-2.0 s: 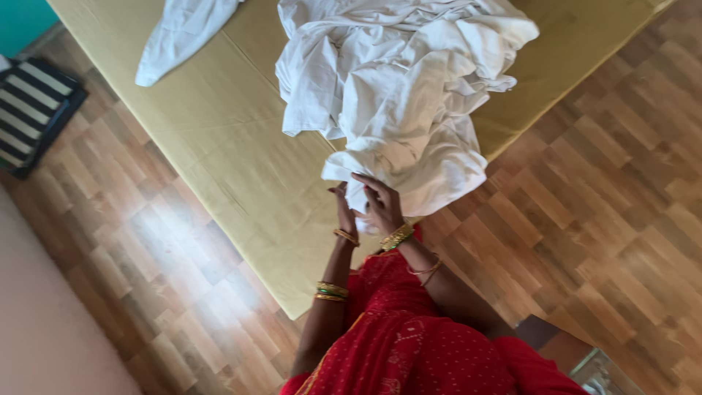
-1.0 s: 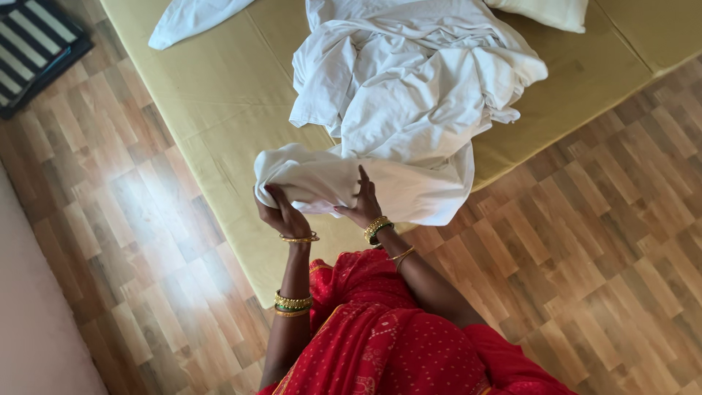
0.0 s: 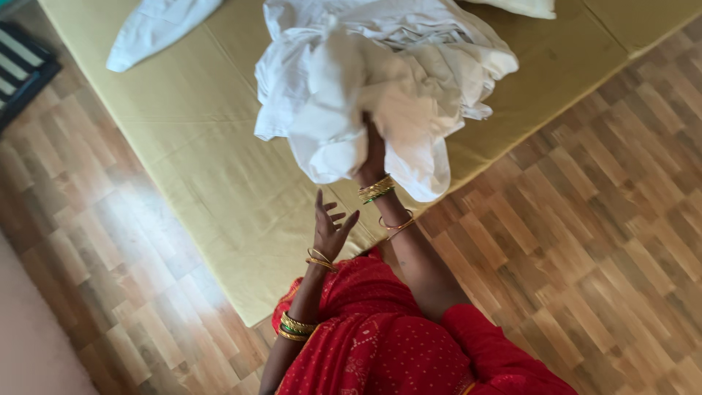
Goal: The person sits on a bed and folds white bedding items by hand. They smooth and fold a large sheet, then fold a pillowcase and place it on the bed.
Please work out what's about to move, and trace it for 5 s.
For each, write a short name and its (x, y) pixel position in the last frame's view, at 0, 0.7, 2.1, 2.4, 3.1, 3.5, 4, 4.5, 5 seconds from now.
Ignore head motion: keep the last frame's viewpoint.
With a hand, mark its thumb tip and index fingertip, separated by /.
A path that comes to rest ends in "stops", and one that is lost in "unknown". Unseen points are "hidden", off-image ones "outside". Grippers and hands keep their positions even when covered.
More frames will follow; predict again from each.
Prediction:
large white bedsheet: (378, 82) (396, 86) (393, 53) (363, 42) (381, 24) (332, 153) stops
left hand: (358, 216)/(318, 192) (406, 212)/(357, 178) (422, 84)/(418, 60) (431, 66)/(432, 43) (445, 47)/(458, 35) outside (508, 17)/(501, 0) outside outside
right hand: (359, 132)/(361, 114) (405, 174)/(415, 156) (452, 73)/(453, 56) (456, 63)/(466, 49) (455, 80)/(473, 74) outside outside outside/(565, 5) (569, 2)/(573, 4)

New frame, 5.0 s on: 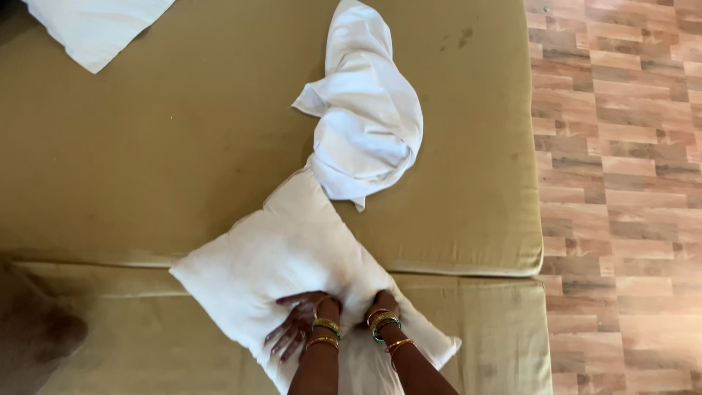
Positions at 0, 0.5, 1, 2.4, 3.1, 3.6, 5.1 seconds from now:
white pillowcase: (364, 110) (364, 110) (372, 118) outside outside outside outside
left hand: (307, 283)/(276, 307) (299, 274)/(277, 297) (291, 299)/(272, 317) outside outside outside outside
right hand: (373, 296)/(377, 292) (368, 259)/(372, 252) (333, 172)/(334, 160) outside outside outside outside

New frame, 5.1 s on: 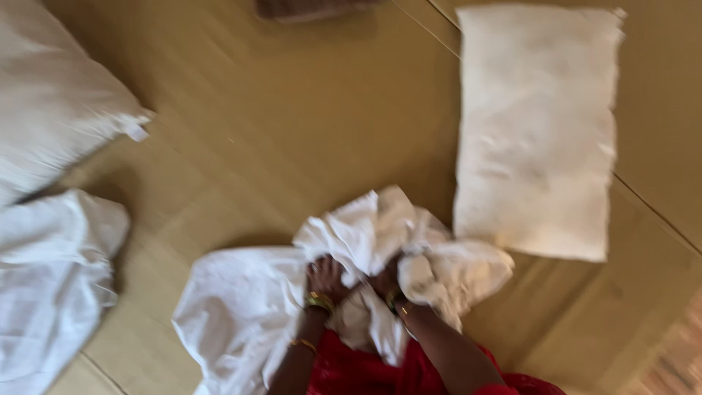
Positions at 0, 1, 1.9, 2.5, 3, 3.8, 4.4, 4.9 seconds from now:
large white bedsheet: (263, 307) outside (443, 366) (425, 371) (374, 273) (359, 272) (380, 234) (313, 219)
white pillowcase: (378, 241) (641, 293) (558, 278) (558, 278) (558, 278) (558, 278) (558, 278) hidden
left hand: (363, 283)/(339, 258) outside (467, 357)/(451, 337) (397, 347)/(377, 335) (337, 341)/(291, 336) (327, 368)/(322, 353) (258, 356)/(255, 356) (230, 316)/(225, 317)
right hand: (368, 269)/(375, 256) outside (487, 321)/(527, 277) (498, 333)/(525, 313) (397, 310)/(410, 277) (354, 370)/(350, 356) outside (162, 301)/(118, 287)

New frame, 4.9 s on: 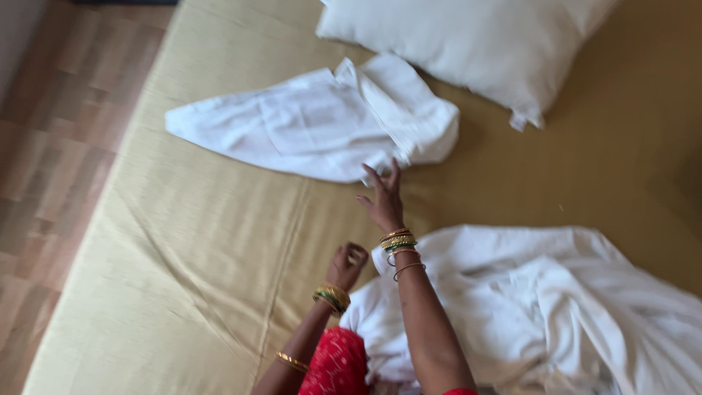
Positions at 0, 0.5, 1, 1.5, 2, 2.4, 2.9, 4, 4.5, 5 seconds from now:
white pillowcase: (329, 126) (289, 115) (289, 205) (304, 198) (317, 206) (323, 241) (305, 170) (333, 201) (332, 208) (372, 220)
white pillowcase: hidden hidden outside outside outside outside outside outside (330, 74) (336, 100)
plump white pillow with a tag: (466, 44) (466, 44) (415, 114) (403, 139) (418, 140) (433, 162) (422, 134) (444, 159) stops
left hand: (366, 255)/(360, 251) (341, 127)/(322, 101) (350, 190)/(334, 174) (355, 187)/(344, 176) (365, 195)/(359, 181) (382, 223)/(366, 202) (312, 153)/(304, 134) (317, 149)/(311, 143) (361, 196)/(362, 184) (372, 179)/(364, 173)
right hand: (360, 202)/(364, 172) (357, 116)/(358, 107) (366, 151)/(364, 143) (378, 151)/(373, 145) (389, 154)/(381, 149) (396, 183)/(393, 177) (345, 102)/(339, 94) (320, 110)/(313, 99) (394, 164)/(407, 164) (386, 147)/(394, 133)

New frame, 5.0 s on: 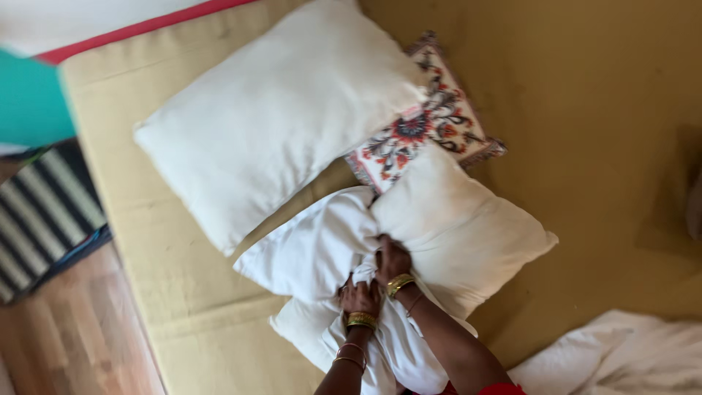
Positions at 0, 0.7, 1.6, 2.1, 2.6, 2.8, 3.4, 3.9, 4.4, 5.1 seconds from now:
white pillowcase: (400, 340) (388, 338) outside outside outside outside outside outside outside outside
white pillowcase: (318, 250) (332, 228) outside outside outside outside hidden hidden outside outside
left hand: (375, 281)/(362, 275) (367, 254)/(356, 256) outside outside outside outside outside outside outside outside
right hand: (377, 252)/(380, 235) (375, 232)/(381, 218) outside outside outside outside outside outside outside outside

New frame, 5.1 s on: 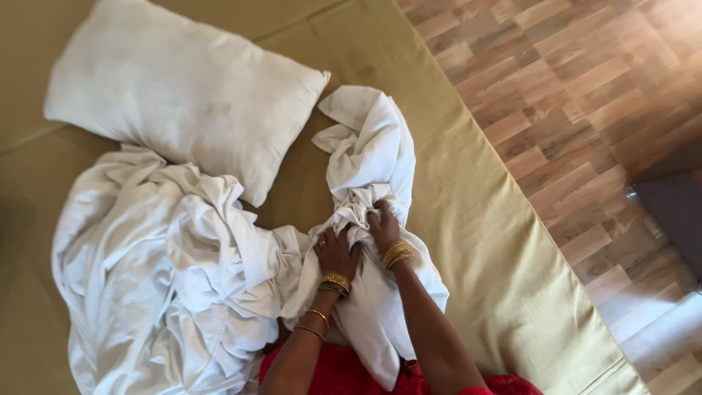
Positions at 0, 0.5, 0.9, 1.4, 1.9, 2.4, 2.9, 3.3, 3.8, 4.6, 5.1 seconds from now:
white pillowcase: (367, 148) (367, 148) (367, 148) (367, 148) (367, 148) (518, 247) (495, 243) (471, 233) (491, 258) (543, 364) (543, 364)
white pillowcase: (373, 296) (362, 270) (365, 258) (347, 286) (368, 295) (396, 319) (340, 278) (368, 289) (364, 314) (373, 293) (389, 363)
white pillowcase: (360, 236) (353, 218) (349, 216) (347, 231) (368, 234) (459, 302) (423, 215) (414, 197) (438, 249) hidden hidden
left hand: (359, 245)/(344, 227) (350, 238)/(336, 222) (355, 230)/(340, 212) (351, 252)/(346, 224) (356, 267)/(342, 244) (382, 279)/(374, 258) (320, 239)/(318, 232) (381, 289)/(373, 278) (365, 274)/(368, 262) (381, 307)/(350, 286) (384, 335)/(371, 312)
right hand: (370, 209)/(375, 198) (354, 209)/(356, 192) (355, 207)/(361, 188) (368, 218)/(379, 206) (389, 216)/(393, 215) (488, 324)/(549, 338) (429, 252)/(444, 238) (413, 230)/(410, 207) (445, 254)/(453, 240) (468, 250)/(452, 232) (488, 384)/(483, 356)

